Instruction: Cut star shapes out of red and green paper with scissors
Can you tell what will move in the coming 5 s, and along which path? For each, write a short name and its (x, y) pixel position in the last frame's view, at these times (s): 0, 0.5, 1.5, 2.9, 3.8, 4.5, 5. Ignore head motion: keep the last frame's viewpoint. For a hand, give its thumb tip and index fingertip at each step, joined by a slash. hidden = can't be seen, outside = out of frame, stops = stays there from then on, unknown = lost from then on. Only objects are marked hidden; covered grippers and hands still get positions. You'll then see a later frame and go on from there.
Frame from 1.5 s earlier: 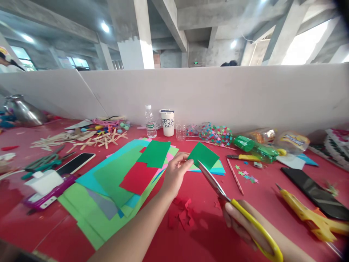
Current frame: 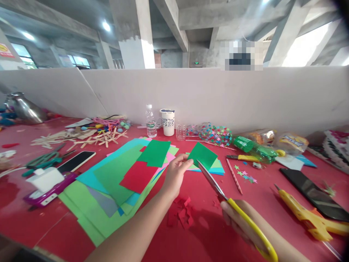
small dark green paper piece: (202, 156) (203, 157) (198, 162) (204, 163) (208, 163) (203, 165) (199, 167)
left hand: (192, 160)/(191, 163) (192, 160)/(191, 163) (188, 160)/(190, 163) (190, 162)/(192, 169) (200, 166)/(199, 167) (195, 161)/(195, 163) (194, 162)/(193, 166)
right hand: (217, 201)/(229, 223) (217, 199)/(230, 223) (222, 204)/(229, 228) (218, 201)/(226, 227) (214, 207)/(229, 223) (220, 204)/(225, 228) (223, 205)/(227, 229)

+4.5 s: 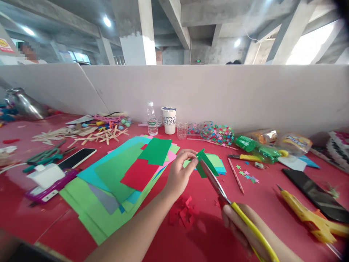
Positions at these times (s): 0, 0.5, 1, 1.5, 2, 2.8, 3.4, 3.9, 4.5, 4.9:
small dark green paper piece: (205, 164) (201, 166) (198, 170) (203, 167) (202, 166) (199, 168) (199, 168) (199, 167) (205, 165) (207, 161)
right hand: (222, 204)/(227, 228) (225, 205)/(229, 228) (218, 203)/(231, 228) (221, 201)/(230, 228) (220, 203)/(230, 226) (215, 204)/(231, 227) (215, 204)/(232, 227) (217, 202)/(233, 227) (224, 203)/(232, 228) (222, 207)/(231, 227)

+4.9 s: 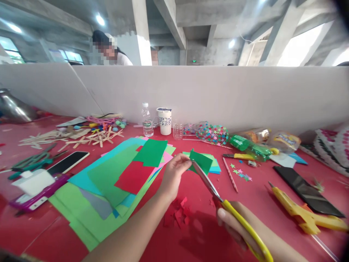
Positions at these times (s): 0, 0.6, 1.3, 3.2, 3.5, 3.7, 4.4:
scissors with yellow and red handles: (220, 200) (239, 189) (245, 206) stops
small dark green paper piece: (201, 162) (183, 159) (184, 161) (179, 159) stops
left hand: (191, 161)/(189, 162) (179, 157)/(176, 157) (180, 158)/(178, 157) (175, 157)/(173, 156) stops
right hand: (215, 208)/(225, 227) (248, 199)/(254, 203) (295, 177)/(298, 173) unknown

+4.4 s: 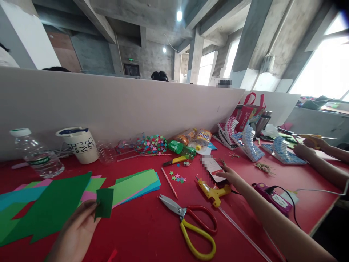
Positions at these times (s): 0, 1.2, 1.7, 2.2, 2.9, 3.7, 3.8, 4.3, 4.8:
scissors with yellow and red handles: (185, 213) (185, 213) (185, 213) (172, 214) (148, 215) (144, 233) (146, 236) (145, 236) (141, 239)
small dark green paper piece: (104, 203) (116, 217) (111, 215) (107, 213) (119, 214) (117, 214) (116, 215) (119, 220) (122, 220)
left hand: (97, 204)/(93, 203) (104, 216)/(103, 214) unknown
right hand: (218, 170)/(218, 168) (192, 213)/(181, 208) (203, 231)/(192, 215) unknown

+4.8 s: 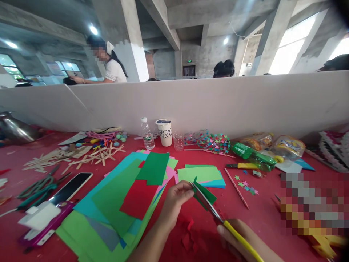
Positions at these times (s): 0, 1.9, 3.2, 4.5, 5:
scissors with yellow and red handles: (221, 220) (219, 222) (259, 188) (262, 185) (263, 184)
small dark green paper piece: (204, 195) (206, 193) (233, 187) (236, 184) (237, 183)
left hand: (194, 191)/(193, 193) (196, 193)/(196, 195) (219, 221)/(218, 208) (210, 198)/(218, 191) (221, 197)/(222, 196)
right hand: (216, 222)/(226, 246) (212, 226)/(223, 246) (244, 192)/(252, 202) (246, 190)/(255, 199) (246, 188)/(254, 198)

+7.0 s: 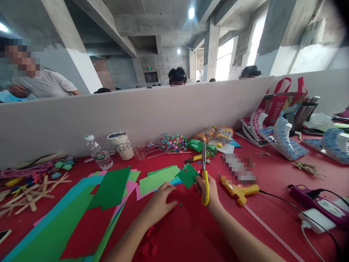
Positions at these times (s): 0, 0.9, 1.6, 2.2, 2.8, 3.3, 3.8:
scissors with yellow and red handles: hidden (188, 185) (192, 182) (195, 182) (190, 186) (185, 192) (178, 199)
small dark green paper piece: hidden (173, 196) (174, 192) (175, 187) (172, 194) (168, 192) (143, 189)
left hand: (176, 202)/(179, 192) (172, 193)/(173, 189) (169, 192)/(171, 193) (169, 192)/(171, 194) (174, 199)/(170, 204) (171, 194)/(172, 198) (151, 188)/(152, 192)

